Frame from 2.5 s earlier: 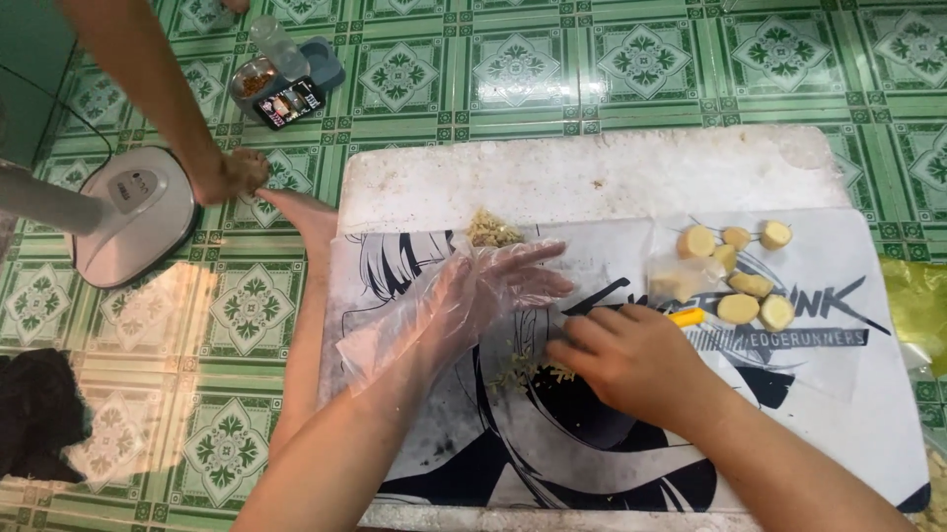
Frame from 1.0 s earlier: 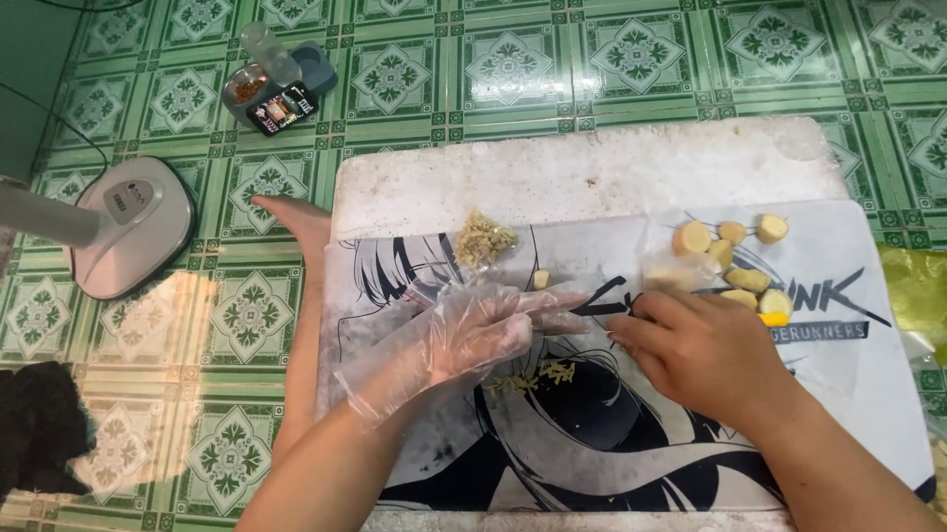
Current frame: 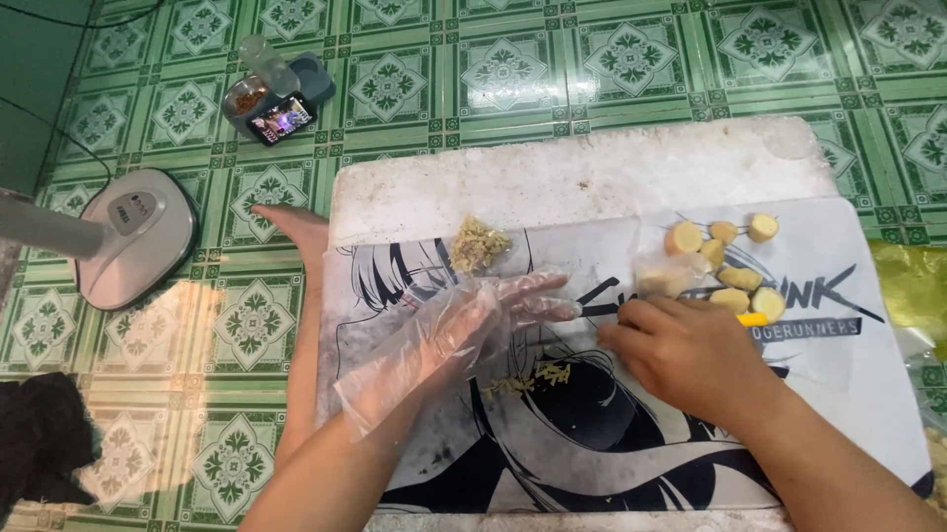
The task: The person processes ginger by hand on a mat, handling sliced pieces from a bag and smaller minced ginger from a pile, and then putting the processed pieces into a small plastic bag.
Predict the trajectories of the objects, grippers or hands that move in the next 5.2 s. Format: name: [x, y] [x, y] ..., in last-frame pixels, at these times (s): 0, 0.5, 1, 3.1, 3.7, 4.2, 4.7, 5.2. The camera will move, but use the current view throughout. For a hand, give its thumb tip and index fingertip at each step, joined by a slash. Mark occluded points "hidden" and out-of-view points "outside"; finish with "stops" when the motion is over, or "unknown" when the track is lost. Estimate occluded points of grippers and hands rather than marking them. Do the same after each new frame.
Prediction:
yellow-handled knife: [750, 319] [747, 314] [756, 312] [705, 333] [704, 339] [710, 340] [715, 339] [748, 335]
left hand: [491, 301]/[560, 287] [493, 302]/[565, 287] [514, 300]/[590, 303] [505, 282]/[570, 281] [490, 274]/[558, 278] [520, 295]/[572, 290] [516, 286]/[581, 290] [511, 290]/[568, 286]
right hand: [622, 340]/[611, 329] [626, 353]/[616, 347] [633, 356]/[619, 356] [582, 367]/[571, 355] [580, 369]/[567, 356] [584, 368]/[570, 353] [598, 370]/[579, 351] [623, 370]/[602, 349]

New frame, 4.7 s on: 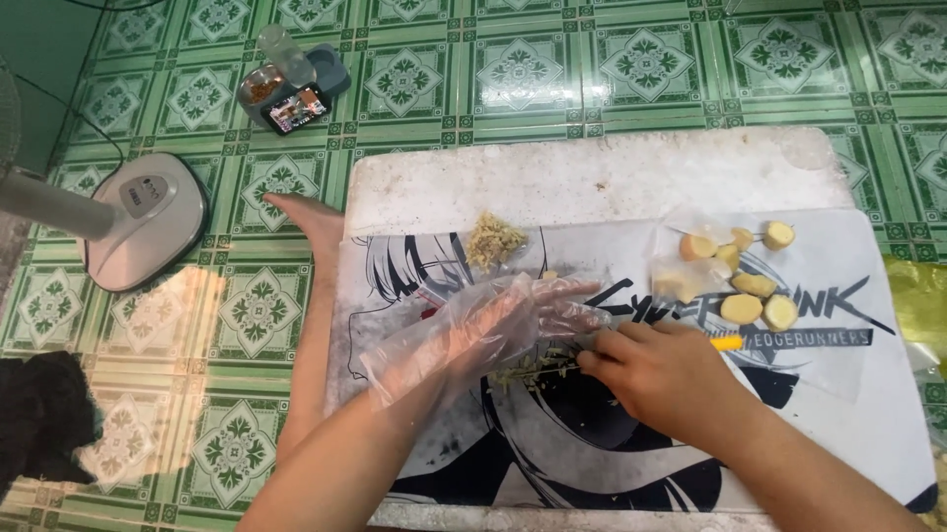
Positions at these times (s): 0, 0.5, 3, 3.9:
yellow-handled knife: [724, 343] [756, 340] [759, 327] [758, 331]
left hand: [530, 282]/[592, 289] [525, 286]/[579, 286] [525, 282]/[586, 288] [511, 261]/[573, 271]
right hand: [605, 370]/[587, 351] [630, 371]/[609, 350] [626, 342]/[613, 337] [621, 339]/[612, 336]

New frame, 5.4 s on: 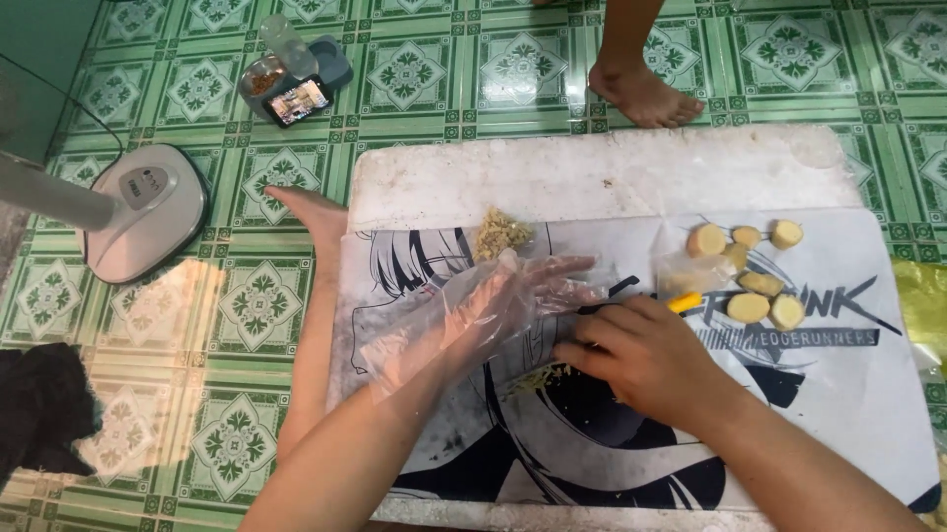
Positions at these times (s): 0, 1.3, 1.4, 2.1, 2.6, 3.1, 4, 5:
yellow-handled knife: [682, 303] [604, 359] [607, 347] [775, 335] [593, 359] [723, 295] [741, 337] [657, 317]
left hand: [507, 267]/[577, 252] [517, 272]/[592, 267] [513, 272]/[590, 265] [494, 270]/[589, 268] [510, 279]/[598, 294] [508, 277]/[600, 292] [503, 276]/[594, 281] [508, 272]/[587, 277]
right hand: [590, 353]/[564, 351] [644, 377]/[617, 355] [645, 366]/[616, 338] [651, 355]/[618, 338] [646, 368]/[617, 359] [656, 378]/[617, 382] [633, 369]/[604, 355] [572, 368]/[542, 356]

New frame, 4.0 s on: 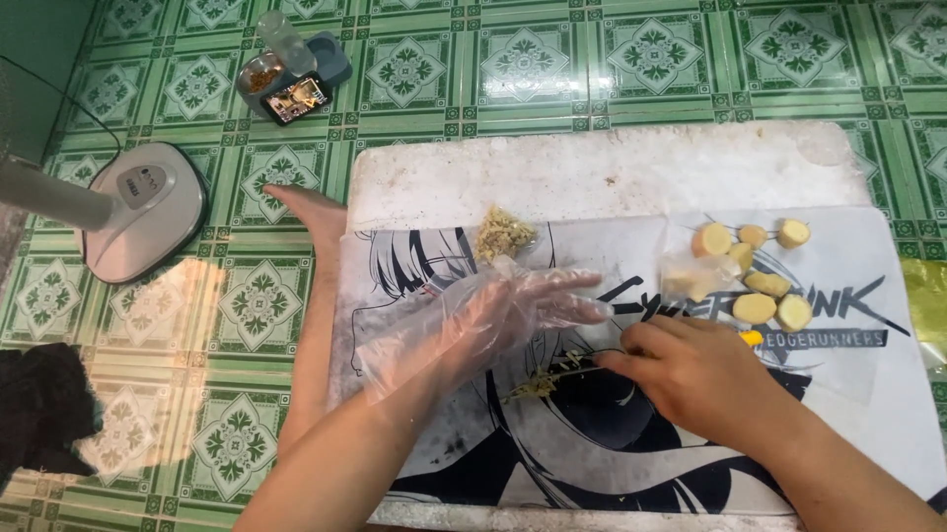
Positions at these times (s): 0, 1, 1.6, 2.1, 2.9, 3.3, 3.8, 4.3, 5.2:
yellow-handled knife: [749, 338] [663, 317] [769, 311] [749, 341] [754, 338] [747, 342] [750, 340] [750, 346] [768, 351]
left hand: [505, 276]/[598, 281] [511, 273]/[591, 277] [515, 270]/[598, 273] [532, 295]/[609, 297] [548, 289]/[607, 288] [538, 284]/[609, 295] [534, 295]/[615, 286] [521, 284]/[600, 291] [514, 285]/[604, 294]
right hand: [638, 370]/[608, 356] [576, 370]/[546, 358] [657, 354]/[624, 334] [648, 388]/[608, 371] [640, 389]/[623, 381] [635, 391]/[620, 386] [626, 379]/[614, 374] [624, 390]/[613, 382] [637, 391]/[627, 384]

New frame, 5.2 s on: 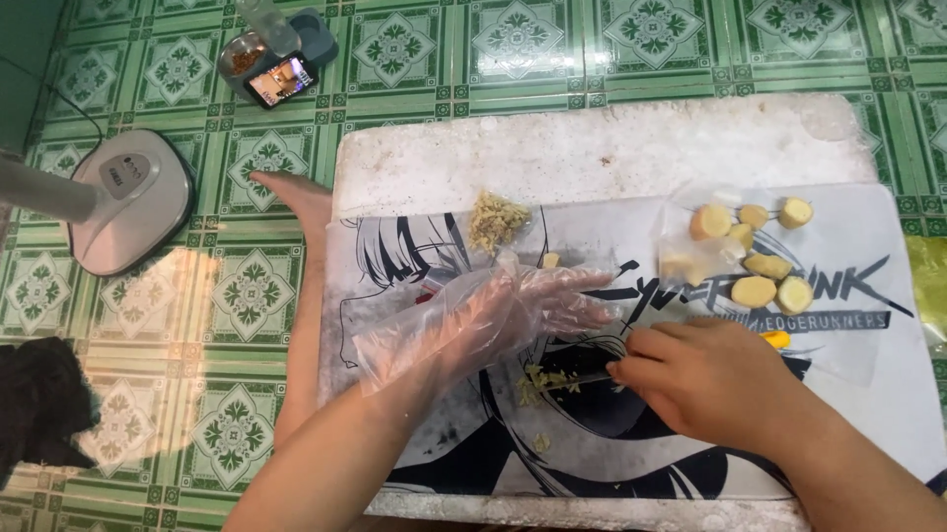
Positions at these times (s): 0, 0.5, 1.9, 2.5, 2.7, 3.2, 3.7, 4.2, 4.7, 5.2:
yellow-handled knife: [772, 340] [748, 362] [773, 370] [762, 362] [760, 365] [747, 345] [744, 335] [735, 343] stops
left hand: [508, 274]/[602, 281] [518, 266]/[606, 279] [510, 270]/[601, 282] [511, 273]/[606, 282] [511, 273]/[604, 282] [506, 265]/[603, 272] [513, 264]/[605, 270] [511, 263]/[601, 272] [509, 266]/[598, 272] [497, 262]/[593, 264]
right hand: [636, 381]/[626, 374] [629, 429]/[612, 416] [628, 381]/[618, 371] [622, 379]/[608, 365] [623, 383]/[600, 365] [616, 369]/[592, 353] [605, 358]/[597, 347] [610, 370]/[589, 354] [609, 367]/[588, 347] [608, 366]/[585, 344]

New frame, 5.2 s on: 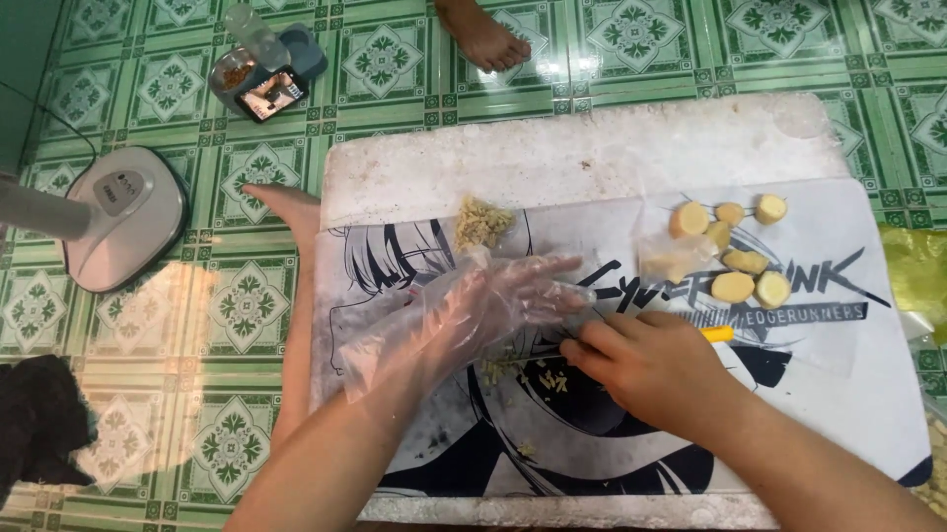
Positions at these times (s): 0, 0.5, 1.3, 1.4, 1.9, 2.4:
yellow-handled knife: [713, 334] [694, 317] [656, 309] [657, 305] [721, 298] [703, 327]
left hand: [479, 263]/[574, 263] [447, 245]/[554, 246] [456, 250]/[562, 249] [455, 249]/[561, 251] [475, 259]/[570, 259] [479, 257]/[572, 260]
right hand: [592, 362]/[569, 342] [582, 347]/[563, 338] [560, 358]/[537, 355] [568, 367]/[543, 366] [623, 357]/[604, 350] [608, 396]/[586, 394]

